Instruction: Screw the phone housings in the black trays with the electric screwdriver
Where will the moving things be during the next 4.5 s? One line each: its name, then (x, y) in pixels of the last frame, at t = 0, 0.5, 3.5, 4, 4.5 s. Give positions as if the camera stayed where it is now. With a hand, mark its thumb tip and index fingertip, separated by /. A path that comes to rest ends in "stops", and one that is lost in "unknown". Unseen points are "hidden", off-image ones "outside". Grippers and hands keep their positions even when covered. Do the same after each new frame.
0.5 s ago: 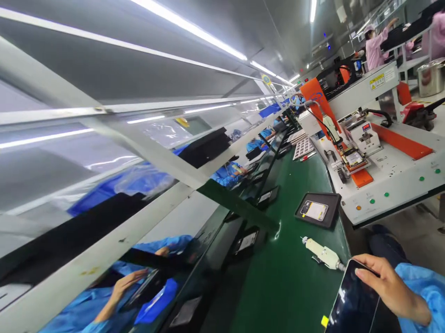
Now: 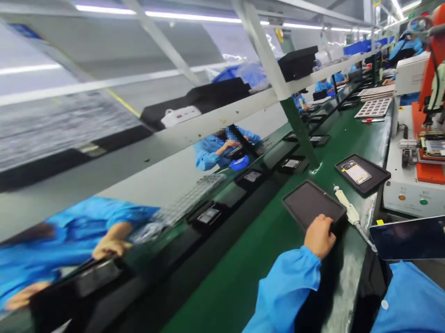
phone housing with yellow tab: (410, 240) (387, 254) hidden hidden (299, 276)
black foam tray: (313, 206) (318, 218) (319, 239) stops
phone housing with yellow tab: hidden hidden (436, 151) (393, 170) (343, 192)
left hand: (325, 233)/(331, 223) (335, 252)/(332, 235) unknown
right hand: (444, 230)/(441, 216) (408, 256)/(406, 239) (414, 150)/(419, 150) unknown

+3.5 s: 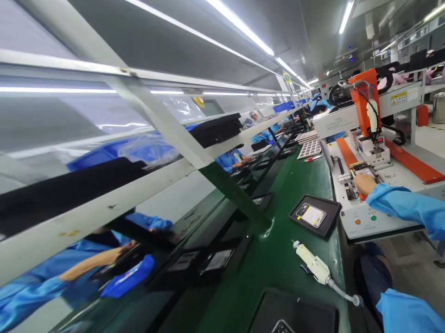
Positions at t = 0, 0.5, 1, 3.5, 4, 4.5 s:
phone housing with yellow tab: (363, 173) (343, 200) (310, 245) outside outside outside

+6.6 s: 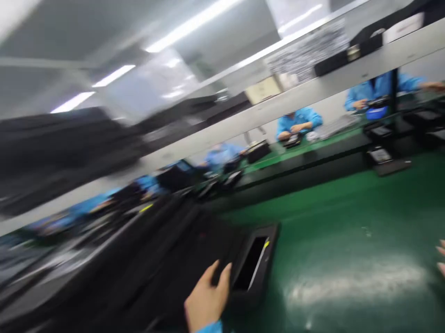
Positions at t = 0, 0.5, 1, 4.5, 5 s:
black foam tray: hidden (387, 151) (417, 189) hidden outside
phone housing with yellow tab: hidden (386, 148) (420, 180) hidden hidden
left hand: (238, 257)/(235, 250) (387, 170)/(393, 166) (417, 210)/(426, 204) unknown

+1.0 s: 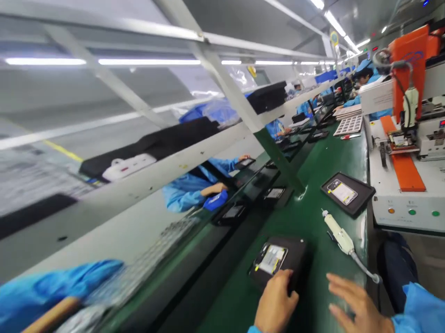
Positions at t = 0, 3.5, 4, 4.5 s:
black foam tray: (280, 264) hidden (325, 307) (325, 307)
phone housing with yellow tab: (271, 259) hidden hidden outside
phone housing with yellow tab: hidden outside outside (354, 250)
right hand: (335, 301)/(327, 286) outside outside (359, 271)/(365, 272)

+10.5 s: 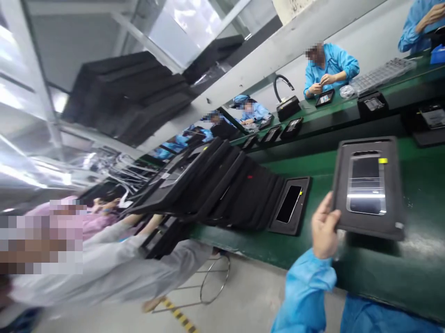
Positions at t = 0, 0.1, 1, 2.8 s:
black foam tray: (367, 187) (314, 189) hidden hidden
phone housing with yellow tab: (366, 183) (314, 186) hidden hidden
left hand: (339, 211)/(331, 194) (294, 212)/(290, 198) (412, 155)/(414, 150) unknown

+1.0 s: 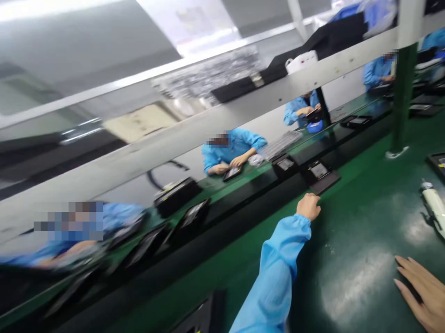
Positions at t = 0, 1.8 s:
black foam tray: (438, 165) outside
right hand: (399, 284)/(393, 269) outside

